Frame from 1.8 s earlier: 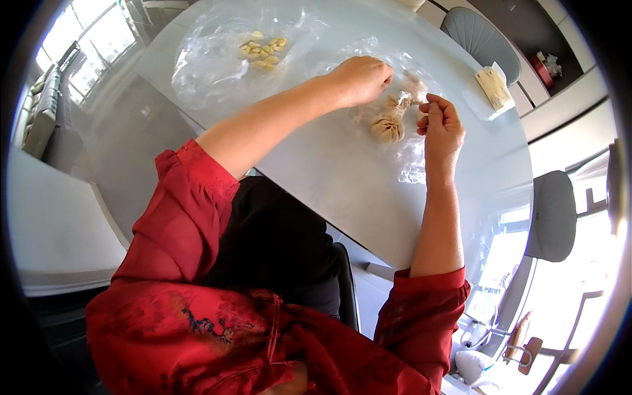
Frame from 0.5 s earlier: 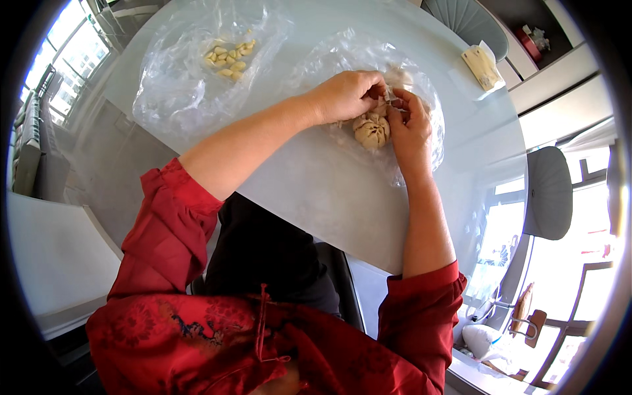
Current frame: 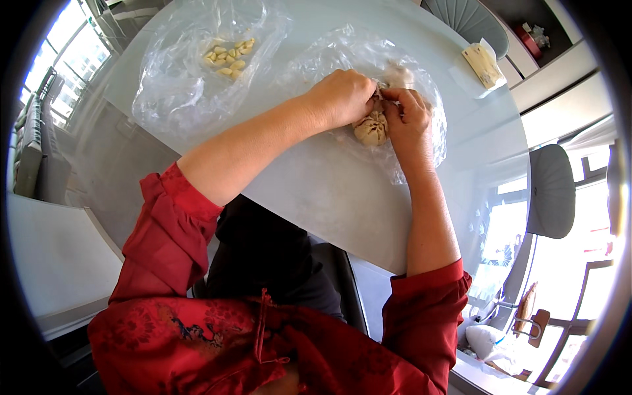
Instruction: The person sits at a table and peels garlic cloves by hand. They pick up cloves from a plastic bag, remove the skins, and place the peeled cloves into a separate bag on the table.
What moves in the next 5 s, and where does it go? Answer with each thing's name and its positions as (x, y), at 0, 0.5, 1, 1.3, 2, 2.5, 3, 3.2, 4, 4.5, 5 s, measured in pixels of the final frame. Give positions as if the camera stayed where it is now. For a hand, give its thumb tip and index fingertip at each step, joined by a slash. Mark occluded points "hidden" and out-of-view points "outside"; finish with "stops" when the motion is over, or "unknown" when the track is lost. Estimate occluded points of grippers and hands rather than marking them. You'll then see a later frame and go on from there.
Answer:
left hand: (365, 101)/(360, 98) (367, 100)/(361, 98) (372, 100)/(360, 101) (370, 104)/(362, 104) (369, 98)/(364, 95) (382, 92)/(370, 85) (374, 96)/(371, 86) (374, 92)/(369, 84) (372, 80)/(375, 86) (370, 76)/(383, 63) (370, 67)/(372, 67)
right hand: (391, 104)/(387, 93) (389, 102)/(385, 94) (393, 103)/(389, 95) (392, 104)/(388, 94) (388, 99)/(388, 91) (390, 90)/(391, 81) (380, 96)/(384, 78) (378, 96)/(385, 78) (390, 99)/(391, 80) (383, 91)/(386, 86) (377, 83)/(374, 80)

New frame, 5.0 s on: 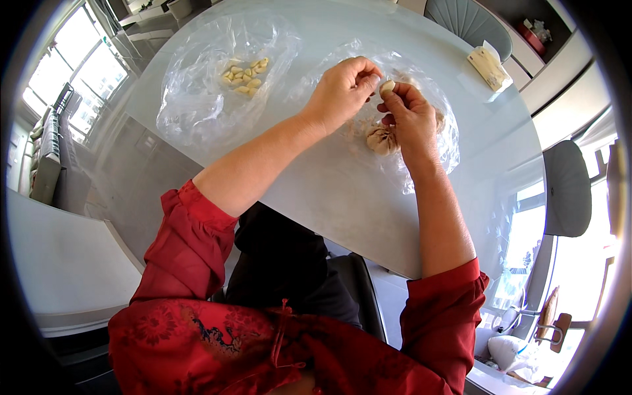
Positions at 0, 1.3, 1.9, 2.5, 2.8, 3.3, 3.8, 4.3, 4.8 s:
single garlic clove: (387, 88) (380, 90) (381, 88) (381, 90) (375, 80) (378, 84) (380, 87) (381, 89) (375, 77)
left hand: (377, 79)/(379, 79) (375, 88)/(380, 94) (367, 91)/(382, 78) (376, 91)/(381, 82) (374, 78)/(382, 79) (371, 85)/(382, 77) (359, 94)/(377, 86) (376, 88)/(383, 86) (375, 74)/(383, 77)

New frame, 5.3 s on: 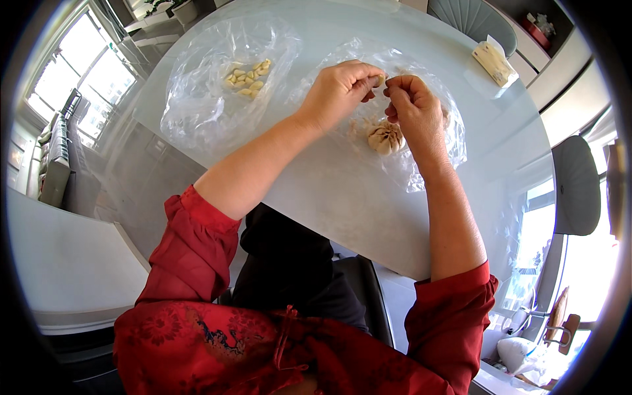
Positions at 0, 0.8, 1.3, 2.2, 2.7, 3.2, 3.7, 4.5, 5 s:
single garlic clove: (379, 80) (383, 84) (375, 80) (378, 85) (380, 95) (381, 90) (379, 88) (382, 87) (369, 75)
left hand: (374, 79)/(383, 77) (377, 85)/(386, 83) (372, 73)/(379, 73) (377, 77)/(372, 82) (379, 84)/(374, 91) (380, 81)/(374, 88) (377, 78)/(372, 85) (377, 80)/(371, 83) (362, 66)/(367, 71)
right hand: (393, 84)/(387, 91) (396, 86)/(387, 92) (380, 93)/(386, 79) (383, 87)/(382, 92) (388, 90)/(380, 97) (391, 87)/(381, 94) stops

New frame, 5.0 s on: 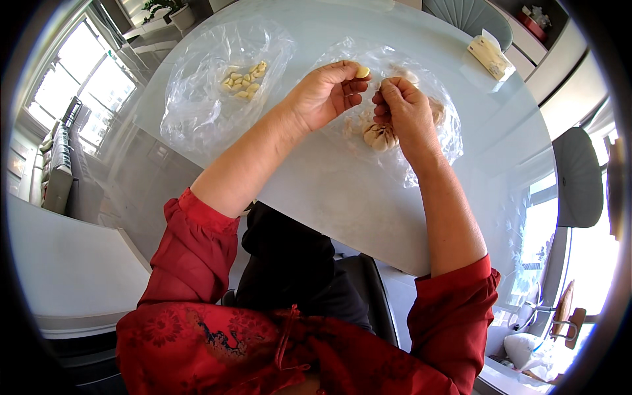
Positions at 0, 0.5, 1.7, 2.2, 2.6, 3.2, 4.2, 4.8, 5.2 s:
single garlic clove: (362, 72) (365, 74) (369, 76) (371, 76) (374, 77) (377, 83) (369, 88) (351, 110) hidden
left hand: (355, 64)/(360, 68) (359, 62)/(362, 69) (364, 68)/(367, 74) (361, 73)/(368, 78) (367, 76)/(370, 81) (370, 80)/(366, 82) (369, 72)/(370, 103) (349, 86)/(346, 123) (229, 44)/(218, 46)
right hand: (384, 81)/(374, 91) (379, 85)/(377, 83) (378, 83)/(375, 83) (383, 81)/(376, 83) (375, 86)/(376, 88) (385, 83)/(376, 89) (378, 91)/(382, 96) (370, 110)/(371, 112) (425, 87)/(418, 83)

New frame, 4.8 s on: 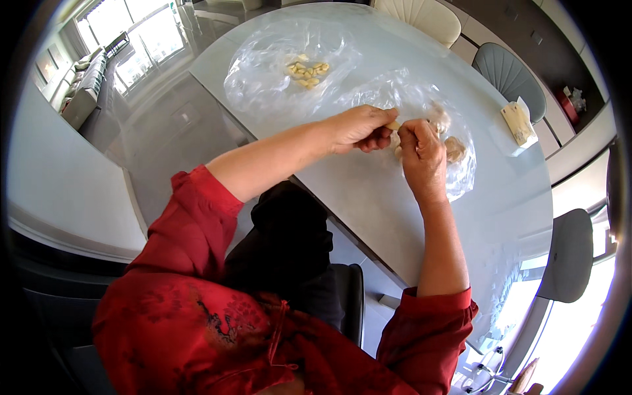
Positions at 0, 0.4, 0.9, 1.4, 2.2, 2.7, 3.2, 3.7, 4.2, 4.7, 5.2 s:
partial garlic bulb with loose skin: hidden (434, 129) (434, 129) (434, 129) (429, 136) (421, 129) (422, 131) (428, 130) (427, 132) (420, 129) (425, 127)
left hand: (397, 105)/(386, 135) (310, 37)/(298, 34) (411, 134)/(411, 130) (403, 133)/(415, 123) (410, 129)/(414, 126) (415, 125)/(418, 119) (417, 114)/(418, 118) (425, 123)/(428, 121) (420, 125)/(424, 114) (418, 134)/(421, 120) (416, 129)/(424, 113)
right hand: (408, 130)/(408, 132) (456, 127)/(452, 123) (433, 146)/(427, 138) (421, 144)/(415, 135) (438, 144)/(439, 135) (430, 139)/(434, 126) (433, 133)/(432, 125) (441, 126)/(440, 125) (437, 137)/(439, 126) (428, 133)/(431, 128) (425, 129)/(430, 128)

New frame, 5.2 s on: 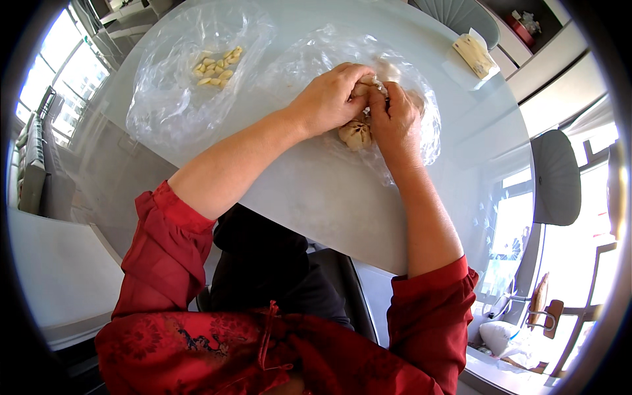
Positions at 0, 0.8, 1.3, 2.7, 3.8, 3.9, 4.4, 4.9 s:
partial garlic bulb with loose skin: (372, 89) (364, 85) (355, 81) hidden hidden hidden (347, 89) (346, 90)
left hand: (363, 95)/(368, 73) (363, 74)/(356, 74) (353, 70)/(348, 82) (348, 66)/(343, 85) (362, 54)/(350, 70) (362, 54)/(354, 74) (356, 62)/(350, 86) (351, 73)/(349, 88)
right hand: (374, 92)/(379, 88) (367, 85)/(362, 97) (363, 72)/(362, 94) (365, 71)/(356, 86) (357, 72)/(357, 89) (360, 70)/(359, 89) (357, 78)/(355, 92) (357, 80)/(352, 92)

